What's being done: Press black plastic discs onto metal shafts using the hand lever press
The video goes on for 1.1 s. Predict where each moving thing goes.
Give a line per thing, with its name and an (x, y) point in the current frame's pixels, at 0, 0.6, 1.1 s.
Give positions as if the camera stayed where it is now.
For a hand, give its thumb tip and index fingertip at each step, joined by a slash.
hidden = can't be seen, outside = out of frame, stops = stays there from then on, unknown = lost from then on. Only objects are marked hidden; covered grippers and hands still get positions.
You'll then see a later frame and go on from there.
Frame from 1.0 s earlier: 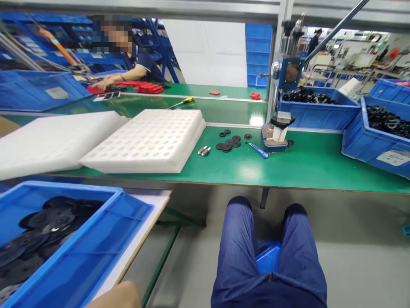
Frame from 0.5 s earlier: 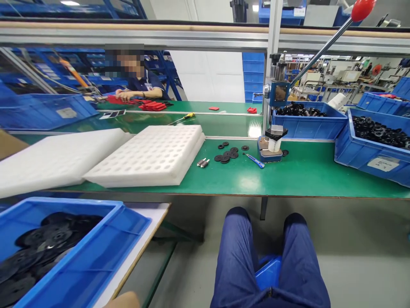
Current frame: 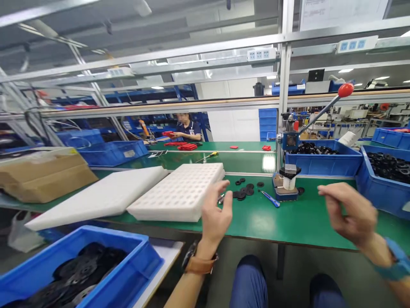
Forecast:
left hand: (231, 197)/(231, 189) (264, 181)/(266, 185) (266, 184)/(265, 191)
right hand: (318, 202)/(310, 196) (264, 204)/(258, 202) (266, 201)/(258, 199)

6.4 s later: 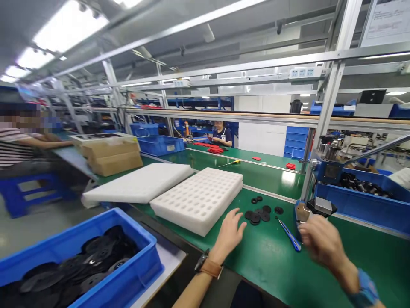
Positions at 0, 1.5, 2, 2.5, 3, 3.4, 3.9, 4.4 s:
metal shaft with dark body: hidden (236, 212) (263, 213) (260, 200) (259, 203) (259, 205) (284, 216) (289, 216)
large black plastic disc: hidden hidden hidden hidden hidden (266, 213) (289, 217) (302, 214)
left hand: (242, 221)/(242, 214) (237, 211)/(237, 215) (268, 211)/(267, 211) (263, 200)/(264, 201) (260, 220)/(254, 215) (270, 209)/(263, 212) (289, 213)/(289, 214) (294, 224)/(292, 211)

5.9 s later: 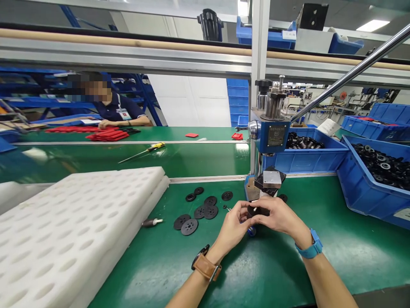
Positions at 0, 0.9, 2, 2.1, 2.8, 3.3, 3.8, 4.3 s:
metal shaft with dark body: (251, 212) (250, 210) (259, 218) (261, 219) (258, 216) (251, 213) (245, 209) (243, 208)
large black plastic disc: (257, 210) (251, 205) (260, 216) (261, 217) (258, 214) (253, 211) (248, 208) (244, 206)
small black plastic disc: (283, 200) (283, 200) (277, 207) (273, 210) (260, 213) (256, 210) (251, 207) (249, 206)
left hand: (259, 217)/(252, 208) (258, 212)/(251, 202) (265, 225)/(263, 218) (266, 226)/(264, 220) (263, 221)/(261, 217) (255, 217)/(258, 209) (248, 214)/(252, 205) (246, 209)/(251, 203)
right hand: (250, 221)/(246, 207) (289, 191)/(290, 194) (278, 206)/(274, 204) (274, 207)/(271, 207) (266, 216)/(266, 216) (260, 217)/(253, 205) (253, 214)/(249, 203) (250, 212)/(246, 198)

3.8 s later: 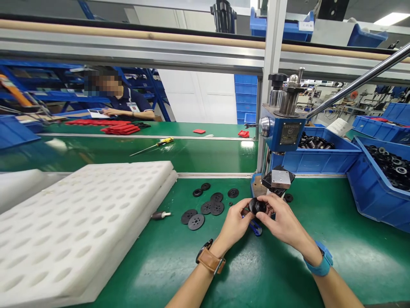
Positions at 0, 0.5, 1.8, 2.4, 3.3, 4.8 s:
large black plastic disc: (255, 206) (252, 205) (251, 211) (250, 211) (252, 207) (251, 213)
small black plastic disc: (258, 206) (256, 205) (253, 211) (253, 211) (256, 206) (253, 214)
left hand: (255, 212)/(259, 203) (254, 208)/(257, 202) (253, 210)/(261, 202) (253, 210)/(261, 203) (246, 207)/(249, 204) (253, 215)/(254, 206)
right hand: (260, 214)/(256, 201) (257, 211)/(254, 197) (255, 219)/(246, 203) (254, 219)/(247, 203) (255, 212)/(254, 199) (252, 224)/(250, 204)

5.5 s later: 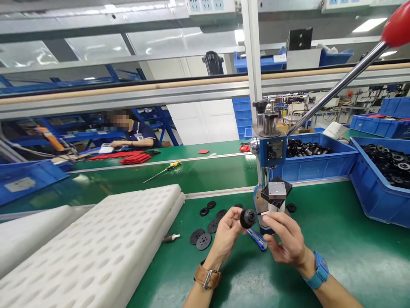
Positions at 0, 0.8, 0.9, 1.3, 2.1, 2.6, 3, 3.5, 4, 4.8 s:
metal shaft with dark body: (246, 219) (272, 176) stops
large black plastic disc: (247, 218) (274, 186) stops
press lever with red knob: (346, 80) (346, 80) (346, 80) (346, 80) (366, 125) (352, 165) (350, 176) (341, 171) (341, 170) (334, 180)
left hand: (245, 220)/(244, 216) (280, 178)/(272, 180) (281, 177)/(277, 175) (281, 178)/(279, 176) (280, 177)/(279, 179) (279, 179)/(278, 182) (280, 179)/(277, 184) (280, 179)/(279, 180) stops
right hand: (268, 236)/(265, 218) (301, 202)/(295, 192) (299, 201)/(294, 191) (302, 200)/(297, 192) outside outside (374, 187)/(362, 166) (339, 183)/(330, 169) (338, 185)/(328, 169) (336, 191)/(330, 173)

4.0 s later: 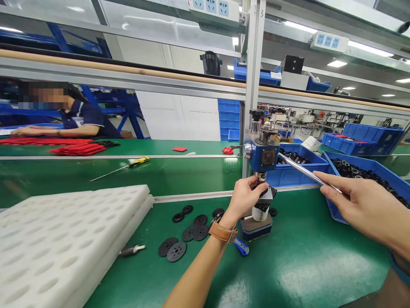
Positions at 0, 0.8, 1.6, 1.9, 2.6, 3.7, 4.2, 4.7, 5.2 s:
metal shaft with dark body: (261, 181) (262, 183) (262, 183) (262, 183) (261, 183) outside outside hidden hidden
large black plastic disc: (263, 191) (264, 193) (264, 193) (264, 192) (264, 193) outside (293, 307) hidden hidden
small black plastic disc: hidden hidden hidden hidden hidden outside (298, 304) hidden hidden
press lever with red knob: (318, 180) (312, 187) (306, 189) (306, 191) (302, 185) (320, 120) stops
right hand: (319, 192)/(311, 178) (317, 196)/(312, 182) (311, 202)/(307, 187) (310, 203)/(308, 189) (318, 197)/(309, 191) outside outside/(288, 285) (309, 153)/(310, 156) (268, 230)/(264, 227)

